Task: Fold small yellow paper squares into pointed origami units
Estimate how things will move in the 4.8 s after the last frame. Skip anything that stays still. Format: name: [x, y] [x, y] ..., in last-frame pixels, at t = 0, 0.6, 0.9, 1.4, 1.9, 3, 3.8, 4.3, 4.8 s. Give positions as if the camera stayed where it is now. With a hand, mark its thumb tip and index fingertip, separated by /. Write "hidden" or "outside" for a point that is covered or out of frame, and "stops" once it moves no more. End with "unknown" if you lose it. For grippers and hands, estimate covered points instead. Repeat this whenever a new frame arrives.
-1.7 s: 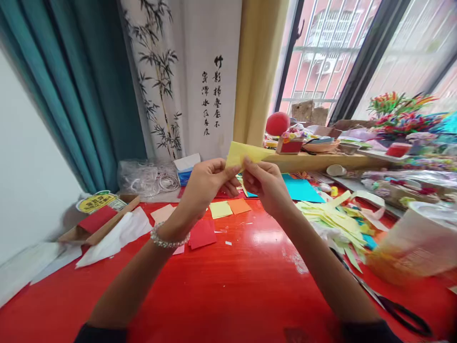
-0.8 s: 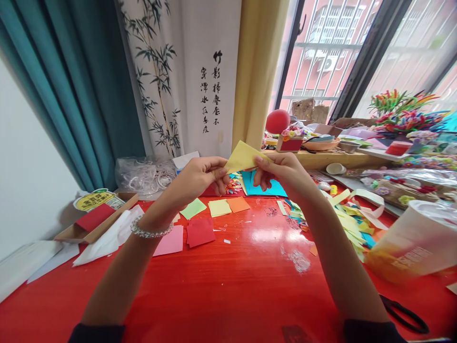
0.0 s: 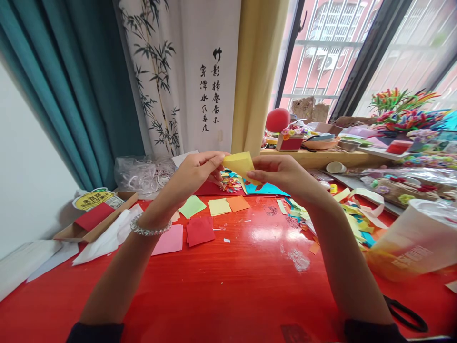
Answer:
small yellow paper square: [239, 164] [238, 167] [238, 176] [237, 172] [239, 173] [245, 160] [235, 173] stops
left hand: [226, 156]/[233, 158] [225, 158]/[224, 146] [229, 163]/[234, 150] [232, 162]/[232, 153] [235, 166]/[243, 155] [241, 173]/[252, 148] [240, 159]/[227, 173] [239, 167]/[230, 175] [244, 165]/[232, 175]
right hand: [247, 173]/[241, 175] [248, 169]/[238, 171] [240, 164]/[241, 182] [240, 166]/[235, 168] [249, 154]/[242, 168] [251, 150]/[242, 167] [221, 186]/[230, 185] [227, 182]/[228, 188] [224, 190]/[225, 189]

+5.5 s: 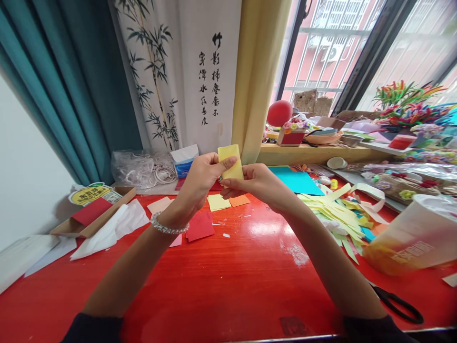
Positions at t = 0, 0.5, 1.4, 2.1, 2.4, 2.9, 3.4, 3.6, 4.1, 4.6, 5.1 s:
small yellow paper square: [231, 165] [235, 164] [234, 169] [235, 171] [235, 171] [234, 172] [247, 156] [247, 156] [237, 172] [241, 173] [245, 181]
left hand: [243, 157]/[228, 169] [243, 161]/[235, 172] [241, 157]/[225, 170] [239, 155]/[237, 162] [237, 154]/[238, 159] [237, 153]/[234, 163] [246, 163]/[239, 167] [246, 162]/[240, 169] [239, 156]/[233, 165] [244, 162]/[236, 169] [249, 169]/[241, 177]
right hand: [222, 184]/[223, 188] [225, 180]/[222, 186] [228, 172]/[228, 187] [232, 165]/[243, 181] [233, 166]/[236, 179] [232, 168]/[229, 174] [246, 153]/[241, 159] [247, 154]/[244, 160] [235, 168]/[242, 178] [242, 162]/[250, 176] [242, 159]/[241, 165]

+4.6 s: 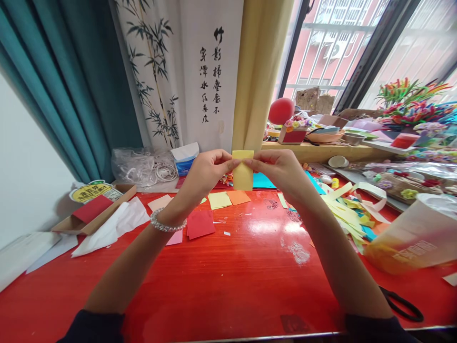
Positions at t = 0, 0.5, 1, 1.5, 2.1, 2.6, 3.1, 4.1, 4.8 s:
small yellow paper square: [243, 171] [247, 179] [274, 157] [248, 160] [240, 162] [247, 171] [252, 171] [255, 177] [255, 181]
left hand: [246, 160]/[238, 167] [251, 167]/[243, 175] [251, 178]/[251, 181] [242, 159]/[248, 153] [238, 155]/[241, 151] [240, 155]/[241, 147] [237, 161]/[248, 154] [255, 163]/[253, 158] [255, 168]/[249, 177]
right hand: [244, 160]/[251, 174] [243, 157]/[243, 163] [276, 137]/[276, 143] [257, 147]/[252, 156] [248, 153]/[255, 160] [257, 155]/[254, 166] [260, 148]/[252, 155] [254, 153]/[252, 163] [251, 156]/[248, 165]

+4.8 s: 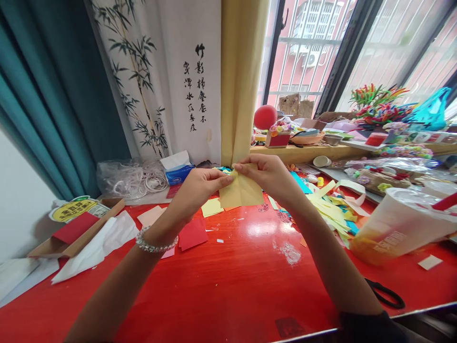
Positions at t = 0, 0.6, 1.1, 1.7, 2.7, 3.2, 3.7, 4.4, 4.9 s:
small yellow paper square: [241, 189] [239, 188] [240, 190] [239, 188] [223, 178] [223, 181] [224, 184] [229, 191] [230, 192]
left hand: [239, 176]/[235, 185] [241, 176]/[234, 186] [239, 180]/[235, 188] [238, 175]/[234, 185] [222, 160]/[226, 165] [227, 164]/[231, 167] [227, 169]/[224, 179] [231, 182]/[223, 190] [235, 182]/[225, 189]
right hand: [234, 165]/[234, 173] [232, 171]/[231, 175] [231, 169]/[230, 172] [233, 168]/[234, 174] [236, 170]/[219, 156] [229, 170]/[224, 163] [228, 178]/[226, 180] [233, 183]/[235, 189] [233, 183]/[235, 188]

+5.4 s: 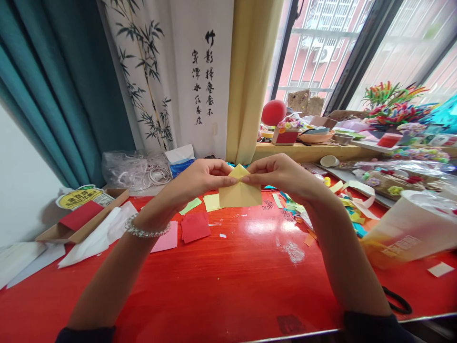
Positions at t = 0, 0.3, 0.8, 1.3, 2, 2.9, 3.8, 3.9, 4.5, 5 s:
small yellow paper square: [240, 189] [238, 195] [231, 191] [233, 139] [242, 145] [240, 155] [236, 150] [236, 147] [235, 149] [234, 150]
left hand: [243, 180]/[240, 181] [244, 168]/[238, 176] [235, 162]/[230, 173] [217, 144]/[217, 150] [234, 155]/[225, 160] [228, 180]/[237, 166] [233, 171]/[239, 170] [236, 166]/[238, 166] [234, 160]/[241, 152] [233, 158]/[239, 153]
right hand: [240, 180]/[246, 187] [239, 186]/[251, 193] [240, 181]/[246, 192] [219, 168]/[209, 164] [240, 154]/[237, 162] [245, 171]/[243, 166] [248, 147]/[244, 152] [250, 146]/[244, 150] [245, 147]/[241, 154] [247, 146]/[240, 153]

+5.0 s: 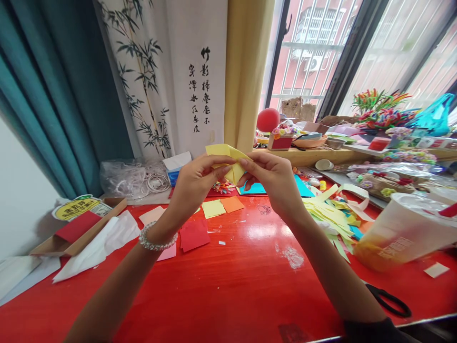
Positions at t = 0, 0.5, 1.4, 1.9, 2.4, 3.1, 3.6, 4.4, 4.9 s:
small yellow paper square: [231, 160] [227, 173] [241, 184] [241, 195] [239, 201] [239, 204] [232, 162] [237, 173] [237, 172]
left hand: [230, 168]/[235, 162] [222, 160]/[224, 140] [238, 175]/[233, 179] [238, 184]/[231, 189] [237, 192]/[233, 195] [240, 186]/[235, 193] [219, 156]/[217, 163] [234, 167]/[230, 166] [230, 165]/[231, 156]
right hand: [243, 156]/[237, 163] [228, 186]/[236, 195] [242, 167]/[238, 174] [236, 180]/[240, 191] [235, 186]/[247, 199] [232, 189]/[245, 201] [252, 176]/[251, 182] [236, 180]/[234, 185] [242, 165]/[239, 175]

